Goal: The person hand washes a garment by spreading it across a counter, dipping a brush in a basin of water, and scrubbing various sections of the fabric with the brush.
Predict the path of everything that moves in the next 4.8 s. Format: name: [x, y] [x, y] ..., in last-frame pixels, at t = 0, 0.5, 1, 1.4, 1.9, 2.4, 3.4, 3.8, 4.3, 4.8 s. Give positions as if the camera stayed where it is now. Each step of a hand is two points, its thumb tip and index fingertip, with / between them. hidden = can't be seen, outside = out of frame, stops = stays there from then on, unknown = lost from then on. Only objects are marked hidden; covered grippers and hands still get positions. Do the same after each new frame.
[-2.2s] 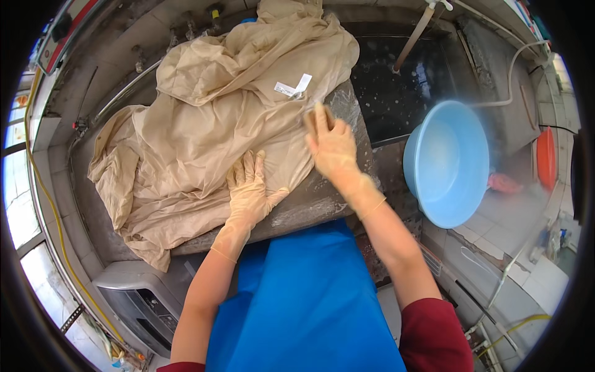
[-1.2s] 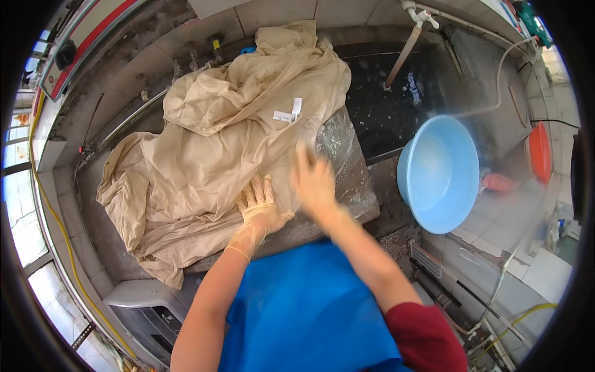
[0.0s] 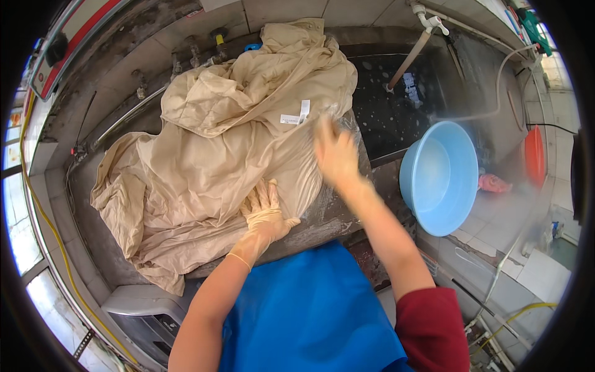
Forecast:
beige jacket: [223, 149] [222, 156] [238, 149] [259, 128] [255, 146] [253, 162] [246, 163] [242, 164] [247, 157] [245, 155]
wooden scrub brush with pink bristles: [327, 132] [332, 90] [361, 199] [355, 200] [420, 169] [426, 169] [298, 215] [317, 174] [319, 184] [335, 151]
left hand: [298, 221]/[270, 182] [292, 219]/[266, 179] [293, 202]/[286, 201] [359, 88]/[349, 90] [285, 214]/[284, 207] [305, 242]/[298, 222] [291, 245]/[295, 231] [293, 247]/[293, 234] [298, 251]/[295, 235] [293, 247]/[295, 233]
right hand: [316, 143]/[322, 115] [321, 104]/[334, 79] [353, 209]/[372, 182] [350, 208]/[365, 178] [411, 177]/[428, 150] [414, 179]/[430, 154] [309, 179]/[317, 157] [305, 176]/[315, 176] [313, 176]/[315, 180] [328, 155]/[332, 149]

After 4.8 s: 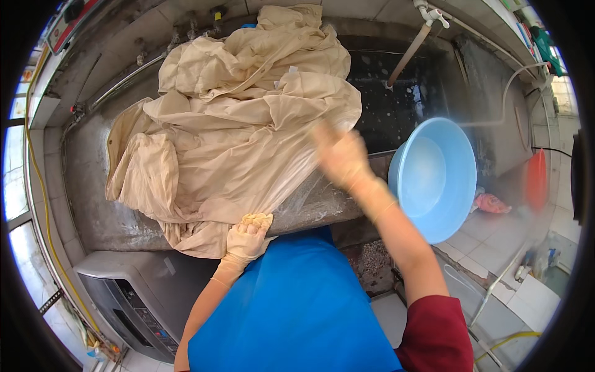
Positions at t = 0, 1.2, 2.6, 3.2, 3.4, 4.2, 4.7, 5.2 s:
beige jacket: [232, 128] [237, 117] hidden [241, 102] [229, 115] [289, 115] [245, 115] [241, 120]
wooden scrub brush with pink bristles: [325, 136] [413, 176] [334, 107] [356, 79] [376, 120] [414, 180] [403, 178] [308, 180]
left hand: [267, 233]/[271, 217] [254, 204]/[252, 168] unknown
right hand: [317, 139]/[324, 135] [404, 186]/[418, 159] [311, 127]/[327, 100] [345, 80]/[355, 74] [383, 108]/[384, 100] [405, 187]/[425, 166] [396, 190]/[410, 162] [297, 196]/[312, 164]

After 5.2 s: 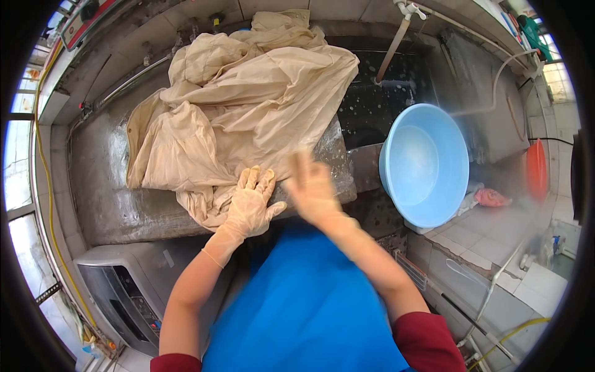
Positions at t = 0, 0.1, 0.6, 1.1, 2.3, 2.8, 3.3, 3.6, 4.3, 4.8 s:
beige jacket: [237, 113] [242, 111] [237, 114] [239, 113] [234, 112] [234, 119] [227, 112] [220, 119] [203, 128] [202, 137]
wooden scrub brush with pink bristles: [300, 167] [281, 166] [313, 135] [325, 119] [313, 165] [402, 171] [442, 170] [414, 155] [285, 124] [291, 123]
left hand: [280, 204]/[272, 176] [281, 205]/[274, 177] [278, 204]/[273, 178] [273, 205]/[271, 178] [270, 201]/[273, 184] [201, 211]/[191, 208] [118, 195]/[123, 185] [120, 171]/[123, 164] [122, 182]/[118, 189] [130, 202]/[128, 204]
right hand: [290, 183]/[303, 153] [274, 186]/[273, 153] [301, 157]/[301, 133] [319, 135]/[321, 112] [314, 177]/[314, 145] [394, 181]/[409, 153] [433, 169]/[456, 154] [402, 155]/[430, 132] [273, 125]/[291, 104] [278, 124]/[298, 105]

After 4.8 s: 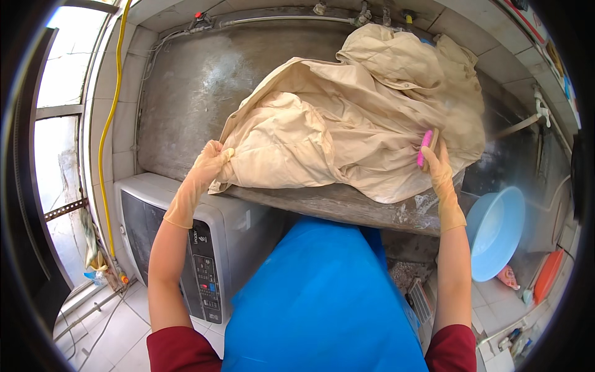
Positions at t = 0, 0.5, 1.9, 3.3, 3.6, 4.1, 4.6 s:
beige jacket: [353, 123] [347, 131] [366, 103] [346, 104] [346, 103] [354, 102] [349, 107]
wooden scrub brush with pink bristles: [429, 150] [425, 156] [409, 195] [417, 166] [413, 138] [367, 149] [410, 143]
left hand: [232, 150]/[225, 150] [194, 194]/[199, 196] [267, 181]/[260, 176] [358, 186]/[343, 168] [354, 191]/[342, 176] [353, 190]/[344, 174] [350, 194]/[346, 178]
right hand: [424, 148]/[435, 134] [417, 155]/[434, 138] [405, 209]/[413, 176] [403, 185]/[417, 149] [389, 154]/[392, 128] [371, 155]/[373, 130] [391, 154]/[392, 133]

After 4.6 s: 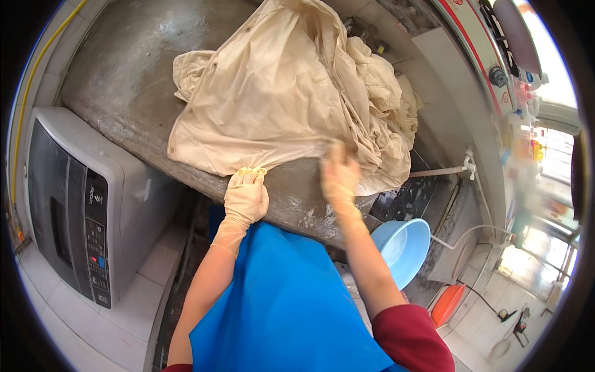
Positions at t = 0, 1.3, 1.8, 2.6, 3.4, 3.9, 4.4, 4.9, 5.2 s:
beige jacket: [293, 102] [334, 117] [326, 122] [304, 113] [310, 111] [310, 111] [307, 111] [326, 117] [321, 110]
wooden scrub brush with pink bristles: [338, 155] [405, 253] [391, 255] [283, 173] [275, 180] [341, 153] [287, 176] [374, 184] [398, 126]
left hand: [263, 187]/[265, 170] [332, 166]/[346, 146] [248, 202]/[271, 188] [234, 209]/[256, 197] [235, 209]/[254, 197] [235, 211]/[254, 198] [236, 209]/[255, 198] [249, 185]/[277, 173] [273, 199]/[297, 183]
right hand: [316, 160]/[325, 141] [399, 246]/[420, 250] [380, 255]/[402, 248] [285, 177]/[299, 158] [303, 166]/[316, 155] [313, 157]/[317, 157] [286, 182]/[298, 161] [368, 176]/[387, 170] [390, 121]/[399, 122]

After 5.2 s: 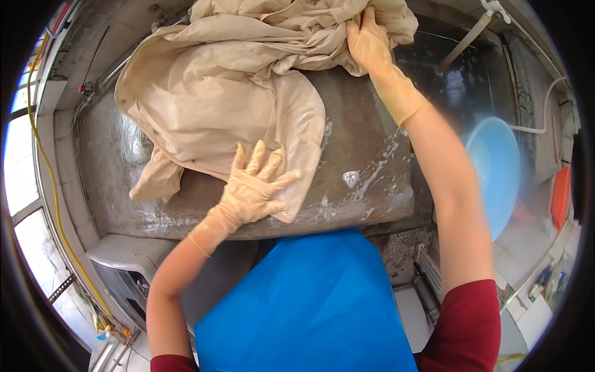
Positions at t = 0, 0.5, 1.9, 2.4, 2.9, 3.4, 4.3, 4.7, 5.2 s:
beige jacket: [251, 88] [282, 91] [272, 95] [271, 102] [272, 102] [271, 109] [275, 107] [279, 102] [280, 104]
wooden scrub brush with pink bristles: [360, 20] [412, 53] [382, 146] [384, 160] [374, 108] [387, 178] [391, 187] [381, 114] [392, 176]
left hand: [282, 207]/[295, 174] [367, 180]/[357, 133] [372, 218]/[370, 175] [373, 214]/[372, 182] [376, 207]/[376, 182] [378, 213]/[375, 188] [381, 213]/[381, 191] [386, 208]/[385, 188] [386, 209]/[384, 191]
right hand: [344, 24]/[359, 15] [410, 48]/[406, 28] [372, 167]/[380, 135] [372, 168]/[378, 138] [371, 139]/[371, 110] [371, 148]/[370, 122] [383, 192]/[384, 167] [377, 135]/[379, 109] [382, 163]/[384, 137]

